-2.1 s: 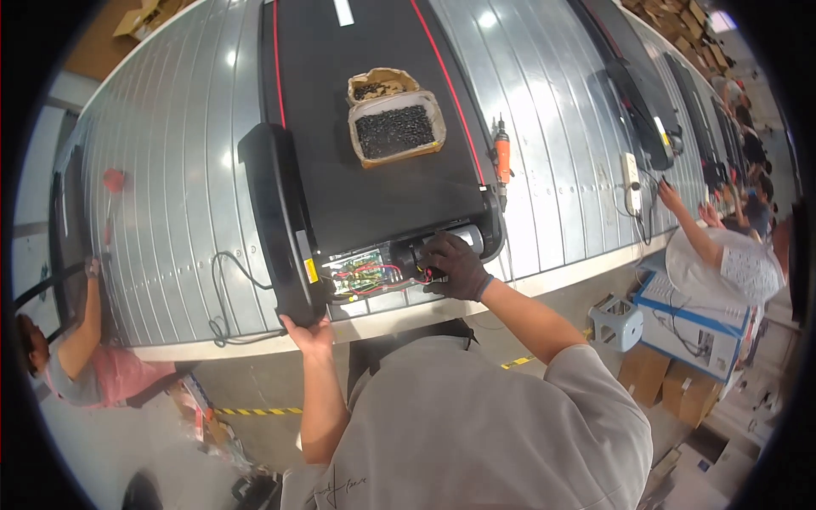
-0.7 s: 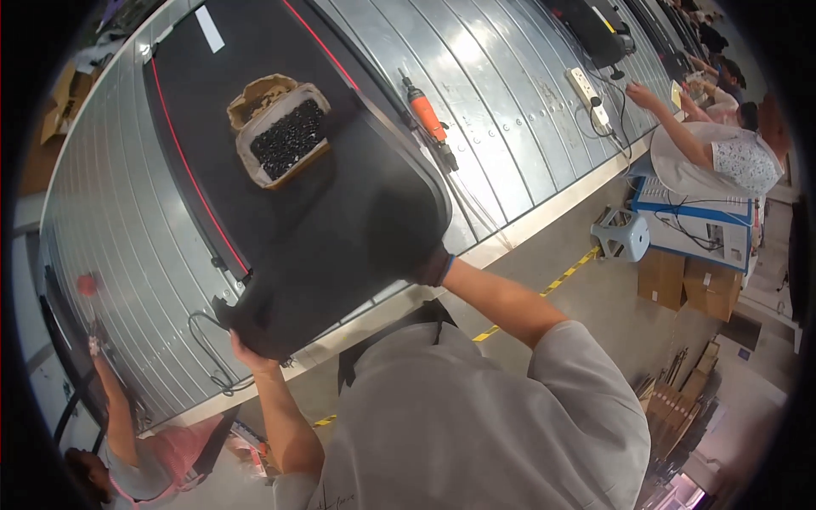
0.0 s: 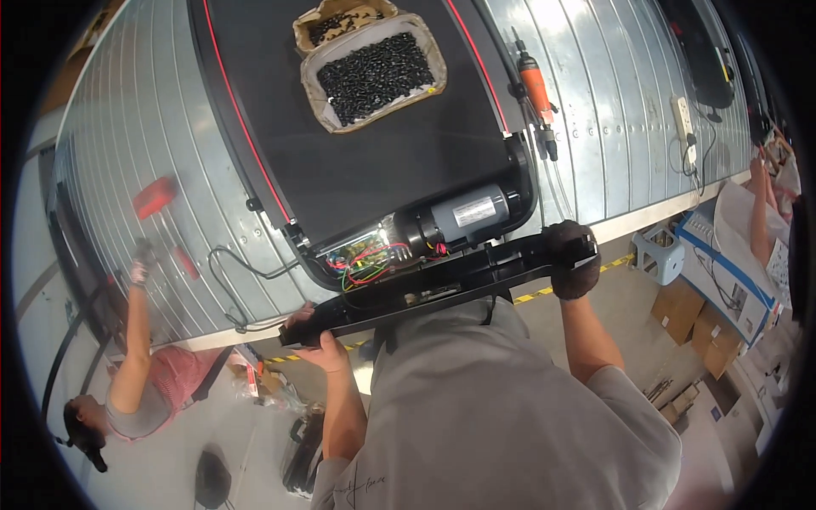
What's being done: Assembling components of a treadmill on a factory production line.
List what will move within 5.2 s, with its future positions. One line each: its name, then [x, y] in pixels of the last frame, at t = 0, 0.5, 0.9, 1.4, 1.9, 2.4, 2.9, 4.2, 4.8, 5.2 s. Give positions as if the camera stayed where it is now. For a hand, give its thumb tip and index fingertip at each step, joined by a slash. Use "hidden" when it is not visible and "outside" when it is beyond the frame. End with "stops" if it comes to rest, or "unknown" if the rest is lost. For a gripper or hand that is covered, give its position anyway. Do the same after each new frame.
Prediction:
orange power screwdriver: [534, 89] [534, 89] [534, 89] [534, 89] [534, 89] [579, 134] [629, 188] [588, 227] [466, 317] [433, 286]
black plastic motor cover: [440, 286] [440, 282] [432, 276] [410, 241] [415, 232] [429, 218] [600, 156] stops
left hand: [324, 335]/[296, 315] [319, 324]/[293, 310] [299, 288]/[273, 285] [293, 232]/[280, 248] [300, 222]/[284, 239] [316, 210]/[310, 217] [538, 106]/[522, 106] [516, 159]/[518, 148] [393, 261]/[396, 253] [408, 234]/[411, 227]
right hand: [587, 240]/[568, 239] [591, 224]/[564, 229] [565, 202]/[557, 197] [499, 158]/[522, 138] [509, 150]/[529, 115] [570, 153]/[577, 143] [609, 202]/[613, 187] [592, 258]/[593, 222] [461, 349]/[472, 314] [418, 312]/[424, 285]

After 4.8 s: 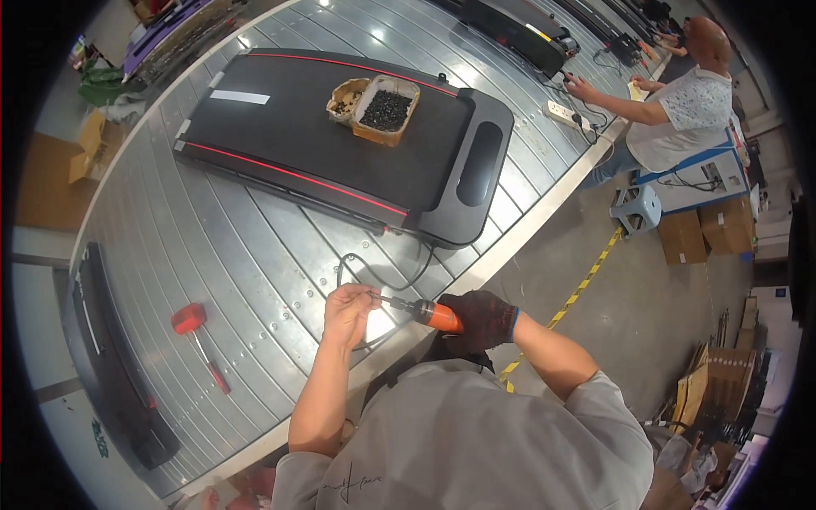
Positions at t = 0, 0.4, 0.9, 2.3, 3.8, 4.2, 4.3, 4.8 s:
orange power screwdriver: [440, 316] [415, 319] [383, 291] [391, 305] [540, 265] [502, 255] stops
left hand: [365, 295]/[365, 288] [372, 279]/[373, 275] [395, 240]/[401, 244] [394, 124]/[395, 120] [498, 233]/[499, 231] [450, 234]/[453, 230] [449, 235]/[452, 230] [473, 198]/[462, 179]
right hand: [450, 342]/[445, 313] [412, 343]/[408, 322] [369, 300]/[378, 293] [373, 314]/[383, 307] [545, 283]/[534, 271] [511, 270]/[505, 259] stops

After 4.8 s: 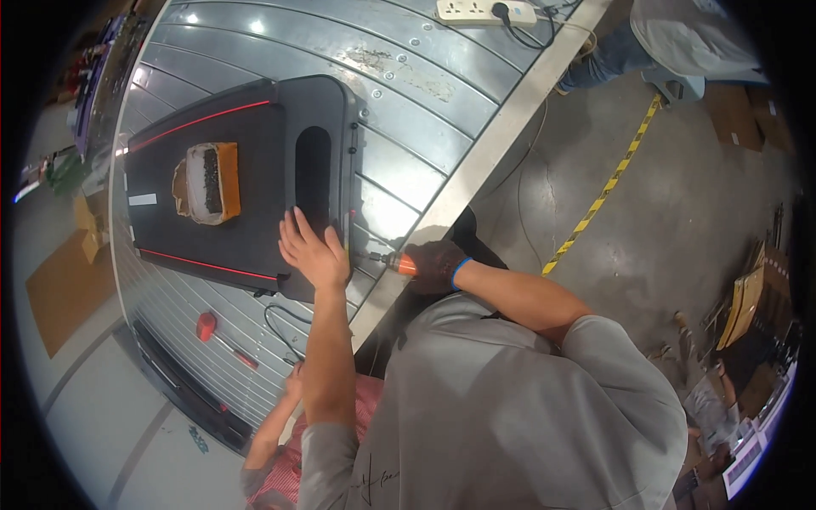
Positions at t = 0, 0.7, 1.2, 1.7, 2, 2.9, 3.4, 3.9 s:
orange power screwdriver: [405, 264] [430, 242] [446, 209] [399, 191] [433, 185] [418, 157] [424, 158] [424, 144]
left hand: [329, 235]/[307, 220] [233, 181]/[227, 176] [222, 168]/[222, 168] [310, 164]/[320, 164] [344, 162]/[350, 164] [361, 152]/[367, 145] [356, 164]/[328, 136] [362, 152]/[331, 125]
right hand: [419, 282]/[417, 258] [430, 268]/[439, 238] [433, 235]/[454, 208] [397, 223]/[407, 186] [435, 218]/[440, 183] [429, 176]/[427, 155] [432, 172]/[428, 157] [424, 161]/[422, 145]

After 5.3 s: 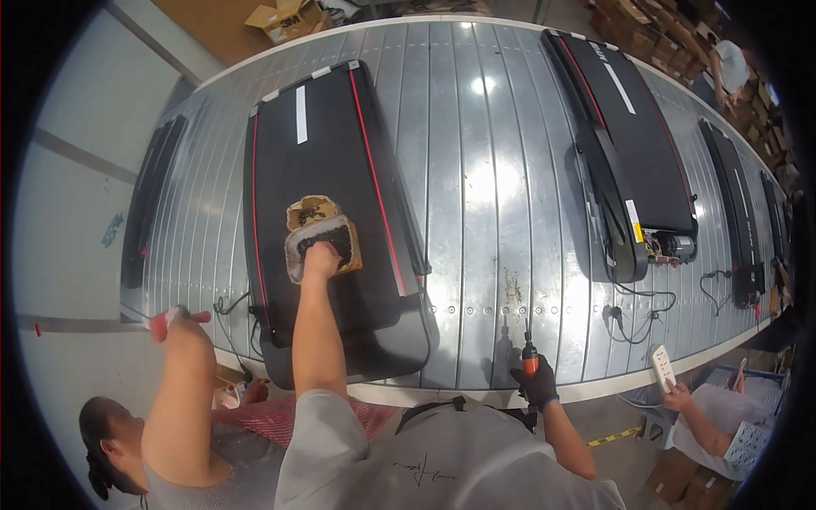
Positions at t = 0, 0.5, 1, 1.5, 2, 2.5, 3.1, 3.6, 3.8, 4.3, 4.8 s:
orange power screwdriver: [529, 362] [528, 385] [515, 396] [545, 378] [479, 300] [467, 297] [465, 292] [534, 337] [615, 390] [708, 412] [732, 364]
cardboard box of black screws: [321, 240] [321, 240] [321, 240] [321, 240] [321, 240] [321, 240] [321, 240] [288, 252] [333, 232] [541, 250] [720, 276]
left hand: [339, 259]/[333, 255] [326, 254]/[321, 259] [428, 349]/[437, 348] [458, 363]/[463, 360] [409, 314]/[414, 309] [417, 320]/[421, 315] [379, 297]/[372, 292] [325, 268]/[316, 265] [329, 257]/[316, 256] [482, 358]/[469, 362] [671, 303]/[663, 304]
right hand: [513, 372]/[526, 362] [509, 394]/[524, 383] [495, 411]/[499, 372] [537, 399]/[521, 375] [484, 316]/[471, 305] [475, 309]/[462, 303] [466, 299]/[461, 298] [528, 354]/[524, 329] [589, 402]/[594, 384] [698, 410]/[694, 394] [720, 364]/[714, 353]

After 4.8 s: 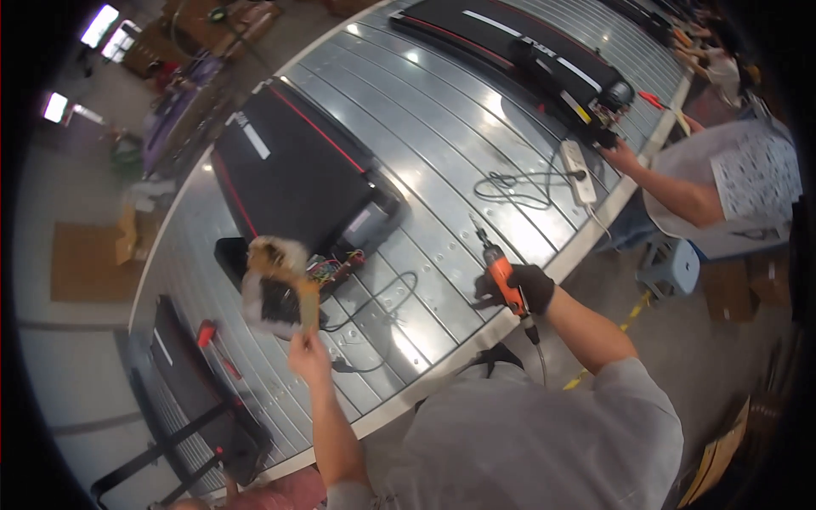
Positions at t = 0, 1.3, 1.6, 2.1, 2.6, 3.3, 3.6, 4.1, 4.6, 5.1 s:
orange power screwdriver: [505, 280] [487, 194] stops
cardboard box of black screws: [281, 288] [390, 212] stops
black plastic motor cover: [233, 261] [233, 261] [233, 261] [233, 261] [233, 261] [390, 327] [415, 330] [409, 283] [419, 275] [426, 266]
black treadmill base with red stripes: [296, 172] [280, 175] [290, 184] [349, 220] stops
left hand: [310, 329]/[307, 335] [360, 272]/[357, 262] [383, 279]/[367, 277] [466, 310]/[443, 305] [409, 389]/[425, 375] [353, 415]/[356, 397] [384, 401]/[363, 398] [384, 402]/[363, 391] [376, 394]/[359, 390] [354, 355]/[341, 365]
right hand: [510, 281]/[486, 278] [402, 221]/[406, 213] [425, 231]/[431, 232] [487, 275]/[487, 256] [467, 302]/[462, 291] [521, 258]/[486, 251] [539, 258]/[524, 252] [556, 255]/[542, 260] [545, 249]/[535, 256] [514, 232]/[513, 228]

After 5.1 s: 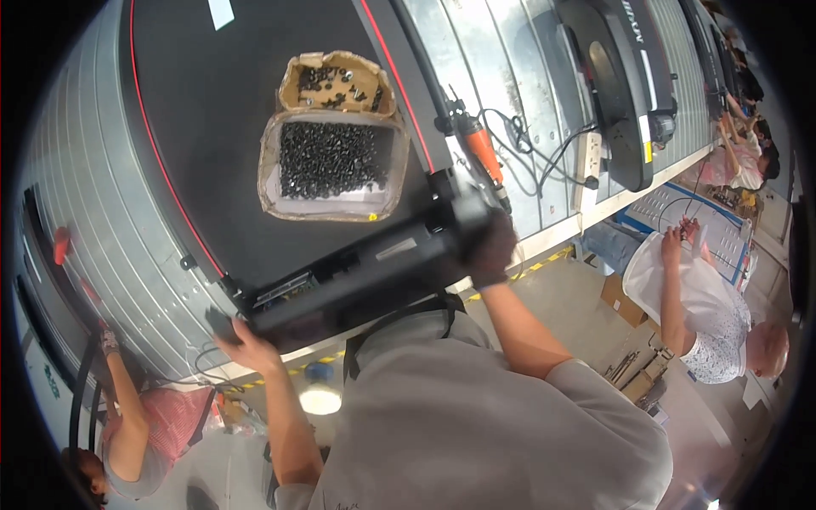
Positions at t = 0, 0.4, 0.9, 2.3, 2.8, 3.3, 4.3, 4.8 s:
orange power screwdriver: [482, 150] [482, 150] [482, 150] [494, 344] [467, 367] [427, 380] [318, 402] [309, 393]
black plastic motor cover: [363, 278] [349, 286] [319, 269] [411, 259] stops
left hand: [237, 315]/[221, 314] [238, 284]/[228, 295] [225, 270]/[224, 268] [405, 135]/[394, 132] [376, 148]/[366, 145] [365, 295]/[365, 286] [265, 356]/[275, 357] [251, 352]/[257, 350]
right hand: [483, 217]/[484, 209] [428, 196]/[454, 179] [472, 186]/[495, 157] [478, 353]/[482, 334] [448, 380]/[456, 358] [413, 394]/[421, 377] [316, 414]/[322, 393] [309, 406]/[312, 384]

